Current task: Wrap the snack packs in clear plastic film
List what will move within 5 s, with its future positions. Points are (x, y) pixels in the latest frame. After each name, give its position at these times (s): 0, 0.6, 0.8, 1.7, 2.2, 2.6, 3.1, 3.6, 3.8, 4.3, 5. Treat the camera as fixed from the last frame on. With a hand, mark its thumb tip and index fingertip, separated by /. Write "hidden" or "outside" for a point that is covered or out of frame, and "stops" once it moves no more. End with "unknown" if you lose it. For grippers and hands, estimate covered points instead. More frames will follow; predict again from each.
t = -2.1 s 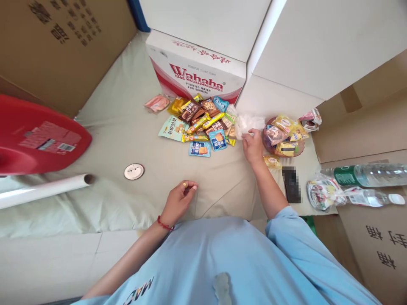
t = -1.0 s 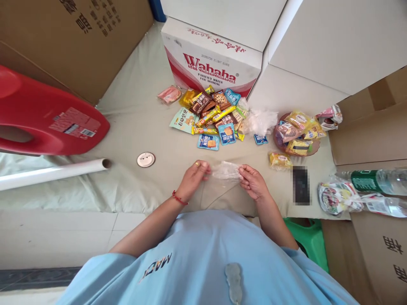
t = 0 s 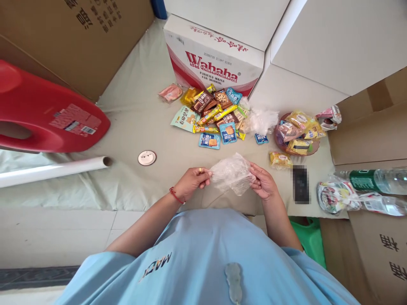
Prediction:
clear plastic film sheet: (231, 173) (219, 169) (215, 170) (224, 174) (226, 173) (231, 174) (219, 170) (219, 170) (219, 170) (214, 171) (216, 179)
blue biscuit snack packs: (228, 133) (228, 133) (228, 133) (228, 133) (228, 133) (228, 133) (228, 133) (228, 133) (228, 133) (228, 133) (220, 135)
left hand: (215, 174)/(210, 178) (207, 165)/(202, 176) (207, 166)/(204, 171) (183, 158)/(186, 162) (212, 167)/(208, 168) (219, 175)/(209, 182) (202, 190)/(204, 189) (179, 172)/(180, 172) (180, 166)/(183, 164) (202, 173)/(202, 162) (207, 185)/(204, 166)
right hand: (249, 169)/(244, 164) (226, 180)/(227, 166) (225, 173)/(223, 171) (250, 173)/(252, 176) (243, 182)/(245, 184) (247, 184)/(248, 186) (259, 185)/(258, 183) (199, 205)/(190, 203) (194, 206)/(182, 200) (213, 177)/(206, 174) (223, 139)/(226, 133)

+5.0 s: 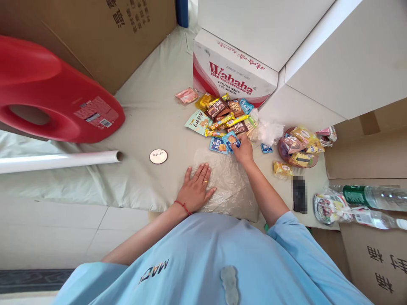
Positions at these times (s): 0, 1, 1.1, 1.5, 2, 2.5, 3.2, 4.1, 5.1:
blue biscuit snack packs: (230, 141) (257, 159) (264, 158) (263, 145) (268, 154) (275, 169) (220, 180) (217, 182) (226, 179)
left hand: (214, 188)/(213, 169) (214, 187)/(212, 169) (213, 187)/(212, 169) (213, 187)/(211, 170) (213, 187)/(212, 169) (213, 186)/(213, 169) (210, 185)/(211, 168) (210, 184)/(210, 168) (192, 199)/(195, 195)
right hand: (233, 145)/(235, 140) (258, 159)/(256, 160) (265, 157)/(265, 160) (265, 146)/(265, 143) unknown

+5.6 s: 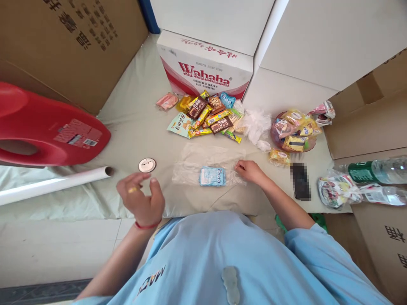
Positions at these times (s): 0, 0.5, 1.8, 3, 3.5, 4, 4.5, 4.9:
clear plastic film sheet: (210, 174) (217, 176) (207, 176) (200, 169) (219, 168) (277, 168) (275, 163) (269, 166)
blue biscuit snack packs: (212, 176) (212, 176) (211, 176) (204, 170) (222, 169) (276, 168) (274, 163) (269, 166)
left hand: (159, 178)/(157, 173) (213, 177)/(219, 172) (202, 176)/(200, 177) (194, 196)/(203, 194) (193, 187)/(200, 186) (208, 186)/(213, 185) stops
right hand: (237, 167)/(237, 171) (217, 154)/(218, 145) (219, 193)/(208, 185) (196, 176)/(203, 169) (229, 173)/(226, 171) (284, 171)/(283, 172) (278, 164)/(280, 155) (270, 148)/(268, 144)

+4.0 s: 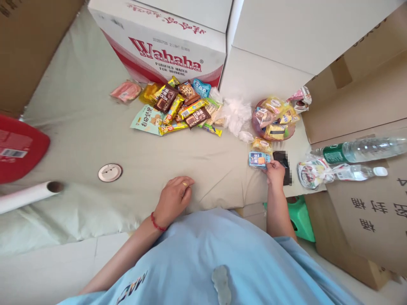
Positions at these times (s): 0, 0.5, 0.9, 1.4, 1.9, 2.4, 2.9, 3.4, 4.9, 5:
clear plastic film sheet: (246, 136) (246, 136) (246, 135) (211, 162) (203, 174) (200, 165) (199, 168) (198, 177) (189, 165) (184, 165)
left hand: (188, 187)/(194, 185) (186, 188)/(193, 185) (185, 189)/(193, 186) (196, 176)/(197, 179) (187, 174)/(187, 182) (190, 180)/(193, 180) (170, 171)/(171, 167) (193, 176)/(192, 166) (173, 187)/(170, 191) (164, 181)/(164, 188)
right hand: (266, 161)/(266, 161) (260, 154)/(262, 145) (251, 139)/(249, 134) (214, 163)/(218, 163) (218, 162)/(223, 163) (202, 167)/(208, 169) (211, 174)/(214, 174) (223, 174)/(224, 173) (168, 180)/(180, 183) (171, 180)/(182, 182)

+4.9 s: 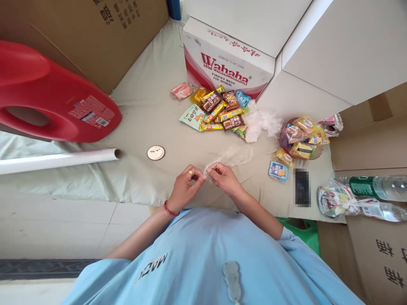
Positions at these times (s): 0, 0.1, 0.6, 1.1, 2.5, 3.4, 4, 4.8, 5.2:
clear plastic film sheet: (226, 160) (220, 159) (211, 166) (230, 172) (219, 172) stops
green-edged cracker packs: (247, 116) (247, 116) (247, 116) (247, 116) (247, 116) (247, 113) (258, 118) (235, 168) (213, 174)
heap of crumpled plastic film: (262, 123) (262, 123) (262, 123) (262, 123) (267, 120) (274, 122) stops
left hand: (206, 176)/(201, 179) (200, 169)/(196, 175) (175, 169)/(170, 172) (213, 169)/(215, 170) (210, 167)/(210, 153) (210, 167)/(210, 154) (210, 167)/(210, 154) (207, 175)/(207, 161) (201, 179)/(199, 162)
right hand: (204, 169)/(210, 174) (207, 169)/(212, 174) (238, 187)/(242, 190) (227, 159)/(227, 157) (277, 125)/(278, 109) (242, 119)/(246, 125) (259, 119)/(260, 118) (240, 176)/(236, 167) (218, 183)/(216, 168)

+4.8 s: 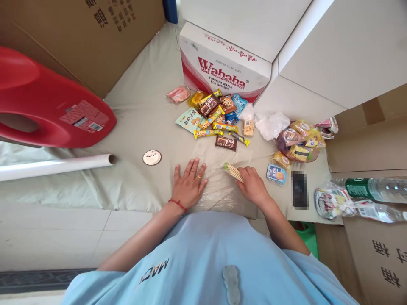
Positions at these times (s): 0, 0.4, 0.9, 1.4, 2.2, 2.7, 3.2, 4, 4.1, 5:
clear plastic film sheet: (221, 180) (221, 180) (221, 180) (221, 180) (221, 180) (213, 184) (210, 181) (214, 176) (214, 177) (209, 178)
green-edged cracker packs: (233, 172) (212, 178) (215, 182) (214, 178) (214, 178) (214, 178) (214, 178) (217, 176) (217, 176) (209, 174)
left hand: (205, 179)/(206, 165) (200, 184)/(197, 166) (199, 185)/(196, 168) (198, 185)/(195, 168) (181, 176)/(181, 167) (168, 183)/(182, 173) (181, 172)/(183, 174) (208, 173)/(213, 170) (208, 174)/(213, 171) (181, 152)/(178, 143)
right hand: (238, 180)/(235, 171) (217, 188)/(215, 172) (213, 191)/(212, 172) (213, 188)/(214, 171) (226, 214)/(224, 209) (235, 181)/(233, 182) (235, 176)/(236, 177) (221, 157)/(225, 149) (219, 157)/(221, 154) (211, 186)/(201, 181)

